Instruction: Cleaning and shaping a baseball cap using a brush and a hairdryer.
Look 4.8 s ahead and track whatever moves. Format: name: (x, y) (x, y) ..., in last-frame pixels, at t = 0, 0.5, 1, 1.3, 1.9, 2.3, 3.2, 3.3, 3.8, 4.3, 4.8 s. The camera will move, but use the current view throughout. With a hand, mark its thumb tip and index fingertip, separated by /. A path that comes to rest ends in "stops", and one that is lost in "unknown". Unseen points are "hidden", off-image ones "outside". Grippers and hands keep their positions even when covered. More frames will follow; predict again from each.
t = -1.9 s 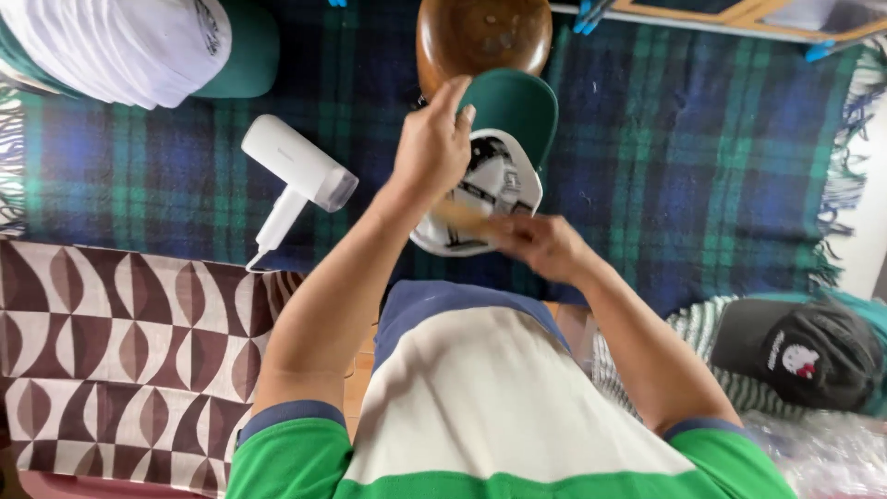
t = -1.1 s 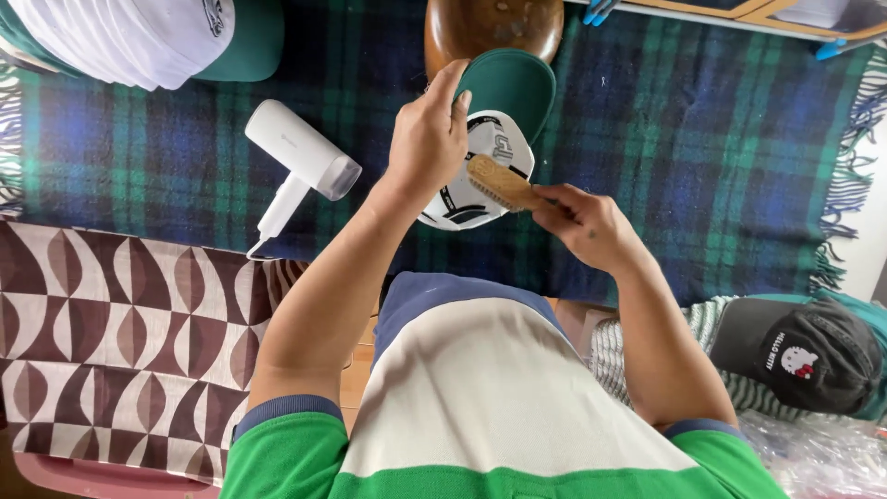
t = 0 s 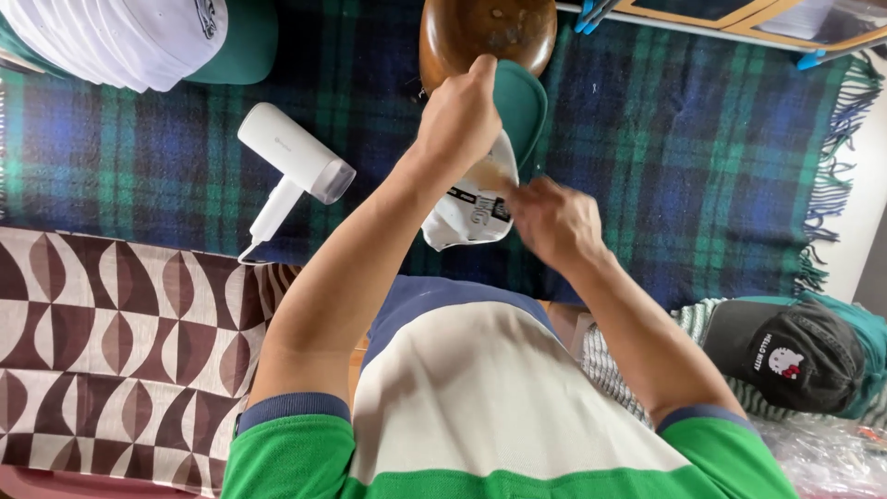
white baseball cap with green brim: (488, 159) (496, 158) (485, 156) (491, 156) (480, 166) (470, 187) (497, 179) (500, 180) (503, 188) (498, 167) (492, 194)
wooden cleaning brush: (502, 186) (494, 229) (509, 174) (503, 181) (551, 200) (517, 211) (513, 183) (478, 199) (541, 189) (477, 217) (536, 195)
left hand: (472, 102)/(486, 89) (479, 100)/(491, 91) (479, 91)/(486, 65) (482, 97)/(484, 63) (421, 206)/(378, 171) (417, 226)/(393, 183) (445, 220)/(443, 223) (449, 228)/(446, 232) (443, 224)/(442, 228) (438, 211)/(438, 218) (443, 220)/(438, 225)
right hand: (521, 209)/(504, 180) (528, 245)/(518, 244) (523, 199)/(516, 172) (517, 212)/(509, 190) (573, 240)/(571, 208) (533, 244)/(531, 225) (496, 232)/(503, 223) (493, 228)/(493, 213) (545, 220)/(544, 207) (492, 252)/(490, 234) (528, 201)/(537, 187)

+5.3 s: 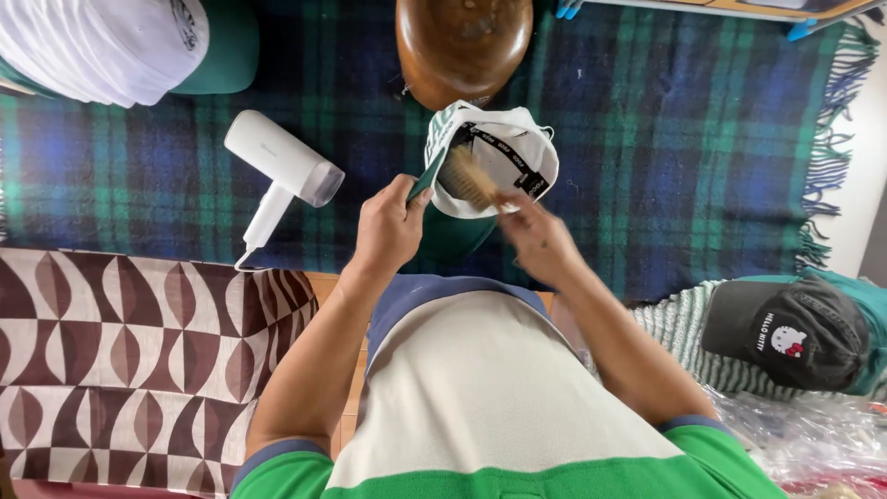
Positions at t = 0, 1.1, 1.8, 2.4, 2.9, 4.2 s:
white baseball cap with green brim: (485, 173) (482, 174) (451, 168) (463, 166) (452, 145) (459, 139)
wooden cleaning brush: (485, 189) (461, 189) (510, 176) (545, 59) (489, 170) (482, 203)
left hand: (426, 192)/(422, 198) (432, 209)/(426, 214) (417, 161)/(401, 170) (438, 203)/(411, 151) (404, 151)/(415, 152) (413, 145)/(415, 146)
right hand: (500, 221)/(493, 203) (476, 214)/(473, 202) (521, 220)/(533, 205) (506, 127)/(528, 115) (510, 209)/(513, 176) (489, 234)/(488, 214)

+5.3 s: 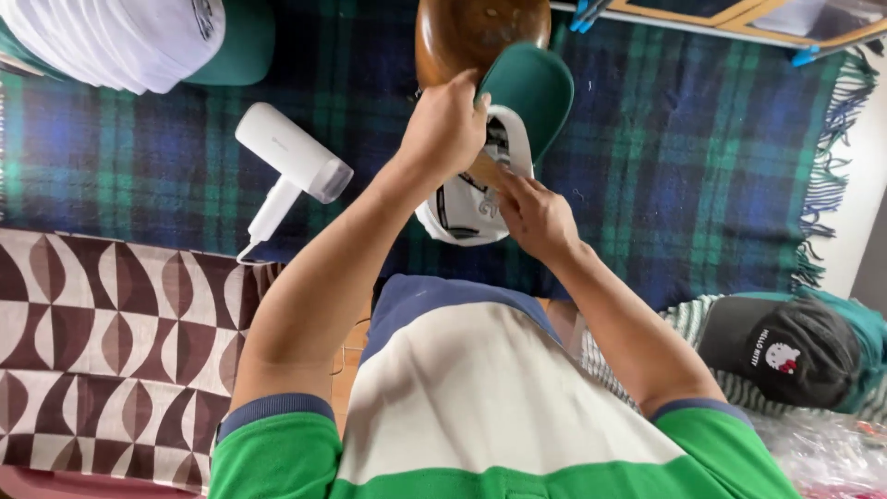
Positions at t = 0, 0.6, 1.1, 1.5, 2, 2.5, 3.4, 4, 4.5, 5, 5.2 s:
white baseball cap with green brim: (496, 146) (491, 136) (493, 138) (488, 152) (496, 185) (486, 200) (497, 210) (493, 187) (509, 163) (509, 168) (473, 170)
wooden cleaning brush: (491, 173) (485, 186) (489, 206) (466, 247) (495, 181) (527, 135) (491, 158) (529, 139) (471, 214) (504, 175) (512, 193)
left hand: (487, 94)/(485, 100) (477, 91)/(472, 101) (482, 90)/(475, 99) (474, 84)/(477, 79) (445, 190)/(427, 146) (459, 211)/(446, 170) (450, 218)/(446, 192) (443, 208)/(438, 188) (419, 171)/(430, 170) (428, 172)/(431, 170) (393, 169)/(395, 166)
right hand: (502, 199)/(498, 166) (508, 207)/(495, 185) (523, 229)/(504, 215) (481, 261)/(467, 237) (507, 218)/(514, 207) (525, 168)/(542, 154) (493, 190)/(507, 184) (529, 175)/(548, 155) (499, 230)/(500, 212) (503, 207)/(509, 179) (524, 223)/(525, 201)

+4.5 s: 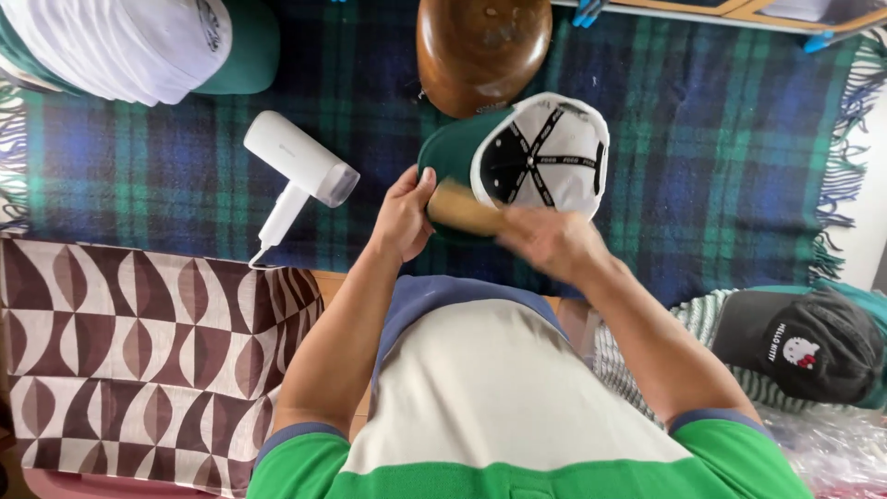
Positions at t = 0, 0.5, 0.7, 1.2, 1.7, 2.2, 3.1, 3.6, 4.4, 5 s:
white baseball cap with green brim: (516, 164) (515, 169) (479, 172) (494, 163) (481, 169) (483, 162) (492, 167) (501, 152) (487, 139) (487, 152)
wooden cleaning brush: (478, 216) (509, 178) (519, 195) (483, 185) (497, 193) (490, 179) (580, 50) (472, 197) (482, 223) (471, 247)
left hand: (427, 174)/(437, 173) (434, 176)/(437, 173) (400, 173)/(402, 170) (418, 166)/(421, 164) (423, 154)/(423, 152) (430, 144)/(426, 140) (476, 177)/(447, 121) (444, 157)/(446, 147) (460, 105)/(465, 83) (459, 98)/(461, 74)
right hand: (507, 231)/(507, 213) (509, 208)/(515, 180) (532, 224)/(532, 201) (491, 217)/(491, 196) (513, 215)/(510, 207) (506, 213)/(504, 191) (536, 117)/(560, 116) (481, 223)/(474, 196) (505, 245)/(493, 230) (484, 258)/(473, 240)

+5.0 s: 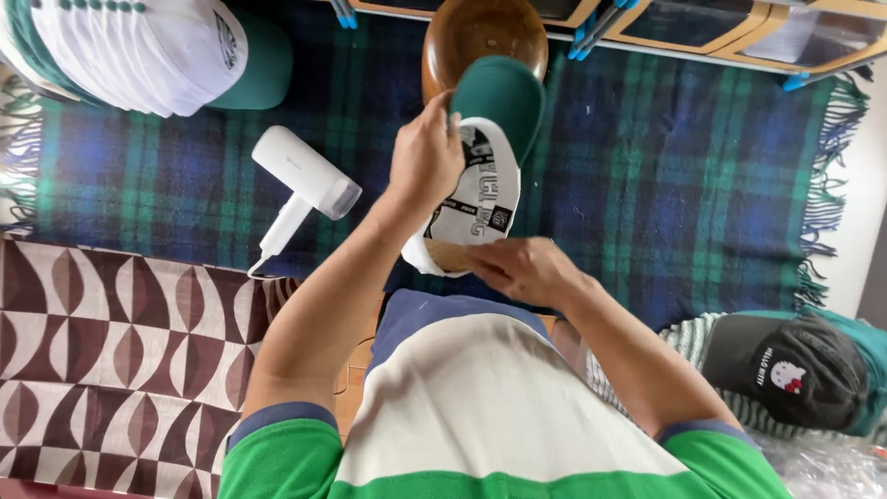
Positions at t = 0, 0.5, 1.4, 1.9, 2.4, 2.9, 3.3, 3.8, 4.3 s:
white baseball cap with green brim: (481, 166) (464, 158) (417, 192) (431, 180) (475, 198) (472, 182) (476, 129) (478, 57) (488, 57)
wooden cleaning brush: (464, 258) (484, 205) (557, 180) (569, 196) (555, 200) (543, 202) stops
left hand: (455, 115)/(457, 93) (415, 137)/(409, 117) (358, 173)/(358, 157) (379, 169)/(384, 149) (436, 283)/(450, 278) (415, 119)/(427, 94) (448, 23)/(453, 13) outside (436, 8)/outside
right hand: (477, 267)/(467, 250) (512, 233)/(502, 209) (555, 206)/(565, 196) (568, 220)/(574, 213) (539, 159)/(517, 155) (536, 126)/(522, 96) (536, 61)/(537, 35) (520, 2)/outside (554, 5)/(524, 26)

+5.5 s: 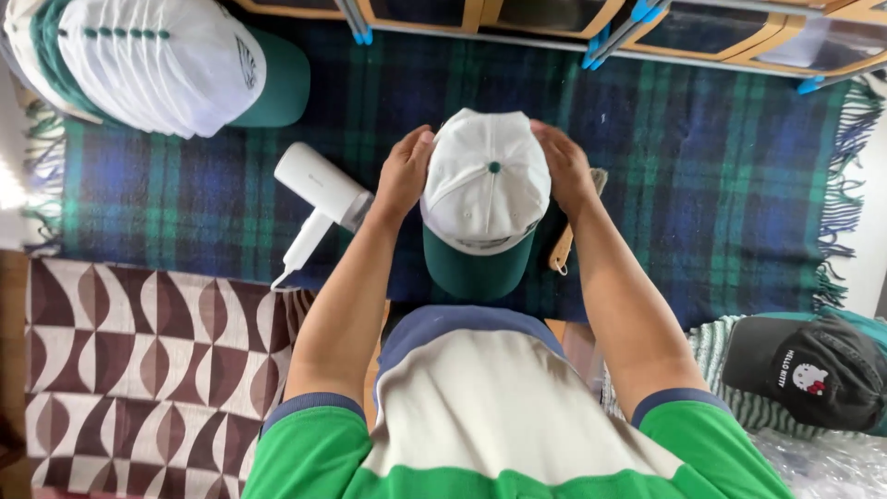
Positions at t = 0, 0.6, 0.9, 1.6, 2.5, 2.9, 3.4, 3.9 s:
wooden cleaning brush: (571, 229) (571, 229) (571, 229) (571, 229) (571, 229) (577, 204) (594, 184) (560, 191)
left hand: (430, 133)/(431, 124) (426, 238)/(428, 235) (445, 112)/(443, 116) (455, 130)/(462, 125) (472, 118)/(475, 128) (424, 176)/(418, 151) (425, 227)/(410, 216) (462, 130)/(470, 116)
right hand: (539, 134)/(526, 132) (520, 250)/(525, 244) (519, 109)/(521, 101) (492, 120)/(502, 131) (515, 134)/(502, 124) (561, 227)/(583, 227) (587, 225)/(618, 196) (560, 226)/(567, 202)

